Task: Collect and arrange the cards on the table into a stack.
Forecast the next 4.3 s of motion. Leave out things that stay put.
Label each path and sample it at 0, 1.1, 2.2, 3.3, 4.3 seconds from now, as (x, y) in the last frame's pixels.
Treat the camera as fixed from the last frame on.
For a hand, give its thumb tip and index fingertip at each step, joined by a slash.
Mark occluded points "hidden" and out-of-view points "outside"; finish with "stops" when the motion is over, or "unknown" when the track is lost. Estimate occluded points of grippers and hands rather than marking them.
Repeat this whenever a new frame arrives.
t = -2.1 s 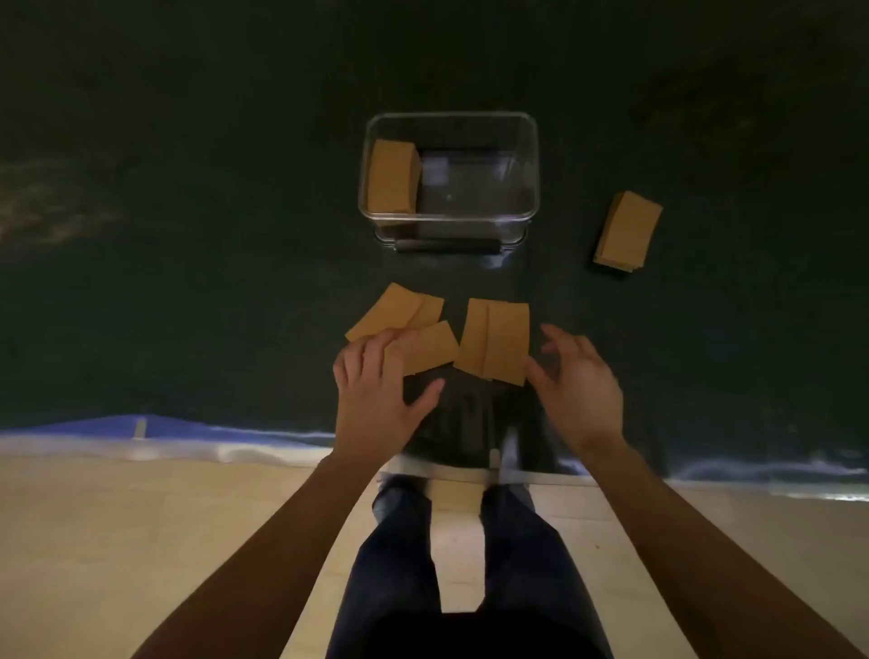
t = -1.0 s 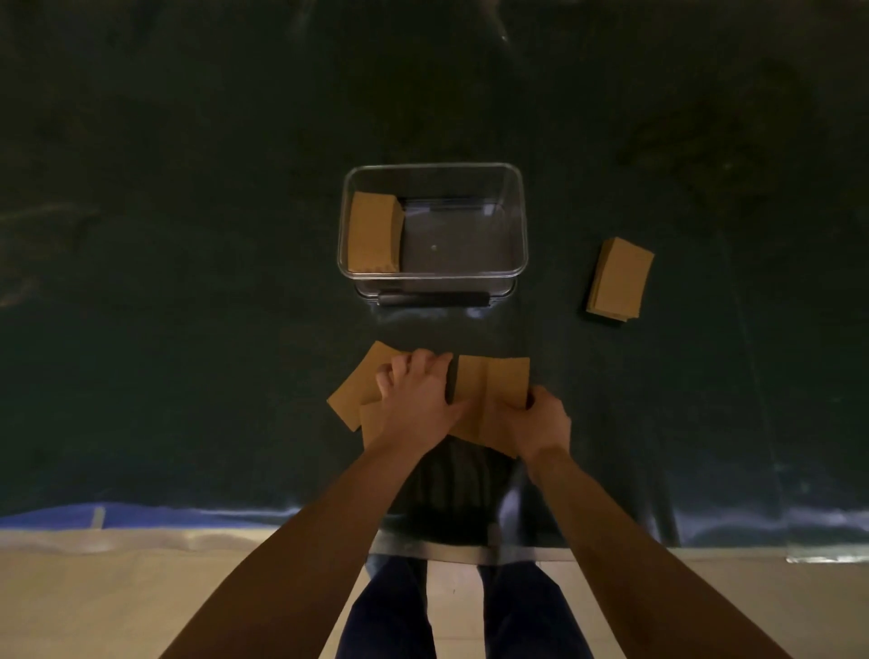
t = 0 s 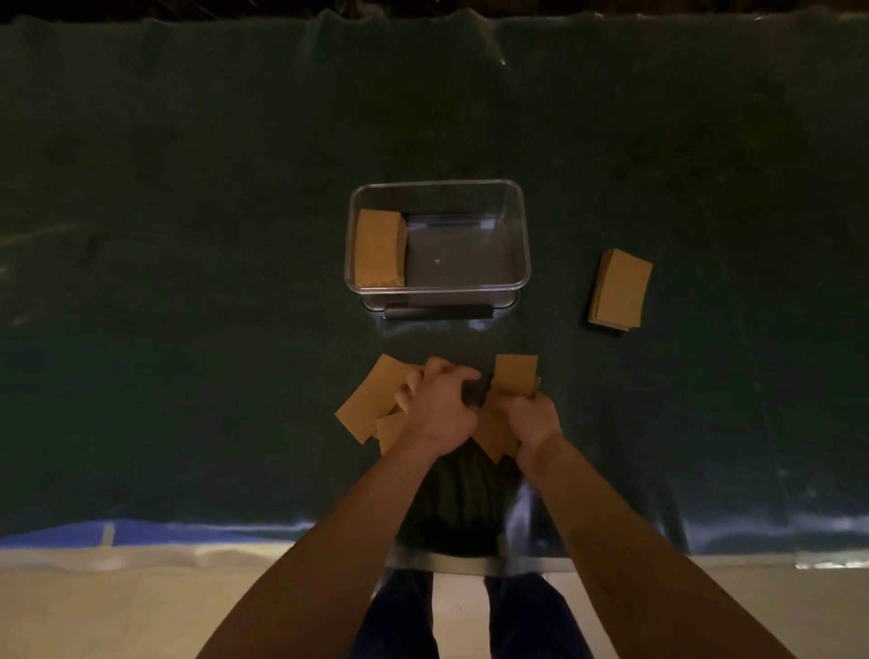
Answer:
stack of brown cardboard cards: (508, 401) (512, 440) (492, 416) (529, 433) (484, 413)
few overlapping brown cardboard cards: (394, 425) (398, 403) hidden hidden hidden
brown cardboard card: (372, 397) (372, 397) (372, 397) (408, 404) hidden
left hand: (467, 403)/(475, 371) (381, 405)/(363, 388) (502, 469)/(474, 372) (420, 429)/(396, 395) (496, 477)/(482, 404)
right hand: (494, 401)/(495, 401) (488, 414)/(495, 387) (486, 382)/(484, 358) (517, 382)/(519, 371) (481, 360)/(477, 353)

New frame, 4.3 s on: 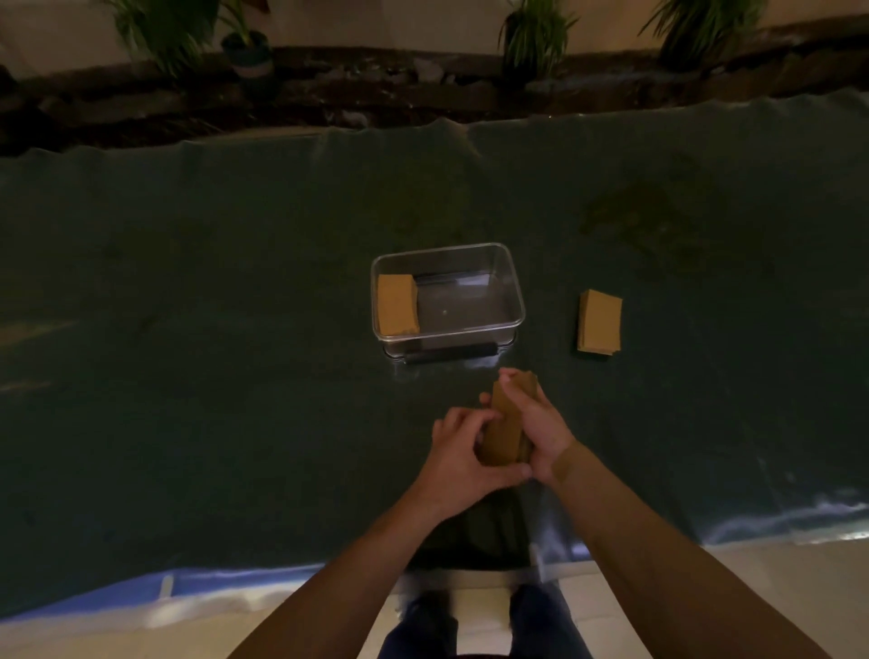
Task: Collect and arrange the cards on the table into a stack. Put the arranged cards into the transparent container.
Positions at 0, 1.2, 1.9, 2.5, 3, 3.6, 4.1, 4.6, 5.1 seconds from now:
stack of brown cardboard cards: (506, 423) (634, 328) (666, 326) (659, 329) (635, 307) (602, 311) (531, 344) (464, 396) (445, 407)
left hand: (524, 473)/(503, 417) (646, 374)/(626, 308) (609, 315)/(562, 307) (612, 326)/(572, 321) (634, 323)/(605, 306) (625, 367)/(591, 299) (561, 375)/(539, 326) (486, 429)/(471, 368) (474, 434)/(454, 370)
right hand: (499, 379)/(494, 375) (635, 304)/(601, 313) (657, 319)/(666, 307) (650, 324)/(663, 308) (612, 294)/(623, 285) (583, 315)/(577, 295) (503, 401)/(537, 316) (447, 441)/(465, 355) (429, 428)/(435, 372)

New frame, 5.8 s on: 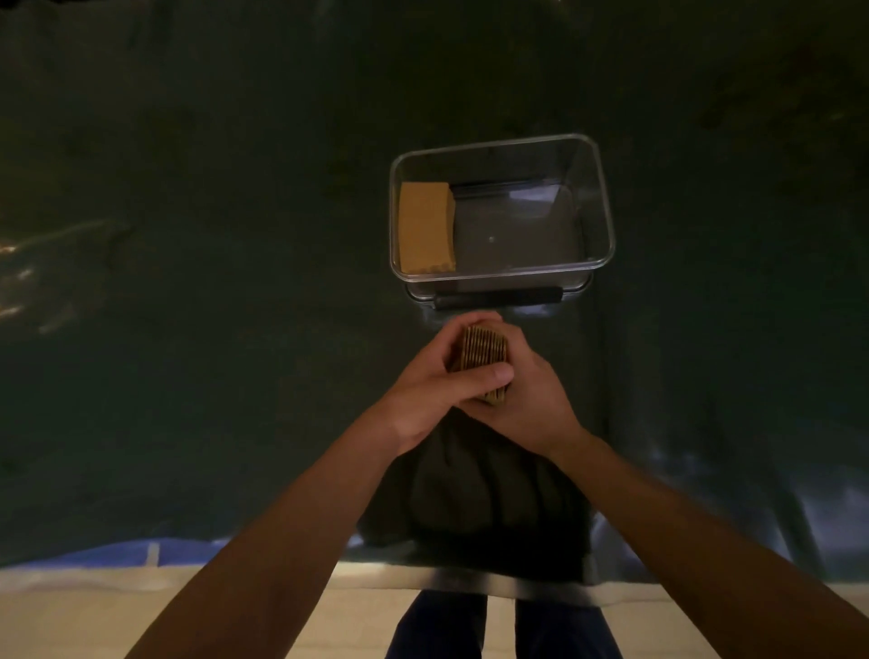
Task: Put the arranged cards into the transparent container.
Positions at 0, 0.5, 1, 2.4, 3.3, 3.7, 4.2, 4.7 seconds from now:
stack of brown cardboard cards: (482, 357) (490, 351) (484, 345) (491, 382) (492, 375) (491, 377) (490, 352) (485, 353)
left hand: (506, 379)/(499, 327) (513, 359)/(508, 319) (514, 353)/(493, 298) (469, 411)/(459, 369) (466, 396)/(453, 359) (466, 393)/(454, 359) (486, 378)/(462, 333) (495, 391)/(483, 337)
right hand: (455, 401)/(472, 328) (459, 391)/(480, 333) (475, 379)/(495, 336) (505, 405)/(516, 358) (511, 399)/(518, 358) (511, 397)/(518, 362) (499, 398)/(517, 359) (465, 403)/(488, 338)

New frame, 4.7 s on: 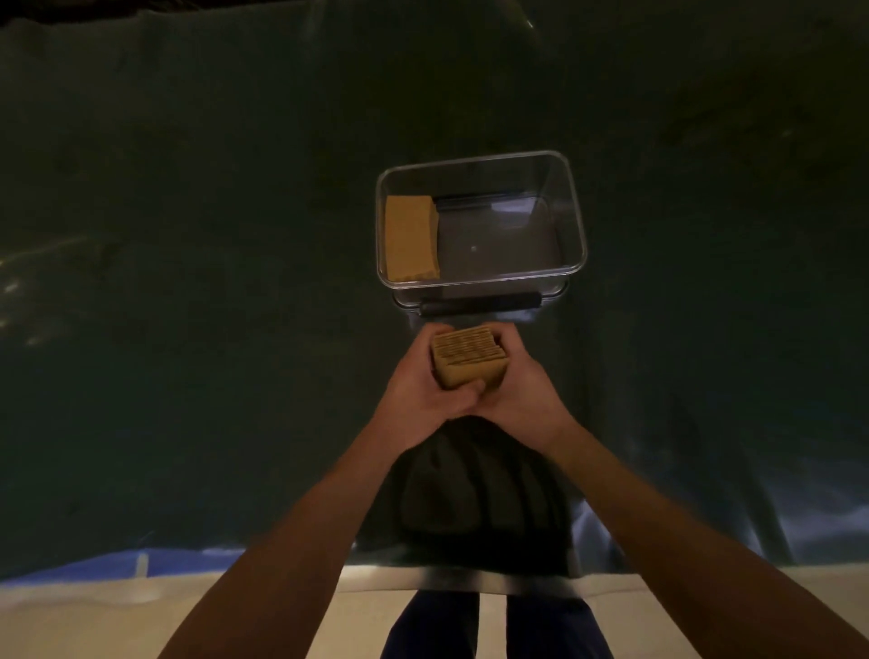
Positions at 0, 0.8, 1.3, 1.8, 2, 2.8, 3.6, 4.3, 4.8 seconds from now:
stack of brown cardboard cards: (468, 356) (479, 374) (461, 368) (453, 380) (463, 374) (532, 277) (527, 184) (535, 229) (535, 235)
left hand: (479, 393)/(467, 340) (474, 412)/(471, 351) (475, 405)/(447, 322) (463, 406)/(439, 336) (468, 395)/(434, 338) (550, 271)/(523, 242) (535, 172)/(510, 181) (537, 222)/(524, 229) (531, 221)/(506, 227)
right hand: (451, 405)/(472, 342) (459, 411)/(485, 351) (480, 394)/(466, 336) (456, 399)/(456, 360) (449, 390)/(464, 353) (520, 251)/(522, 243) (610, 128)/(598, 150) (569, 197)/(551, 200) (568, 198)/(550, 201)

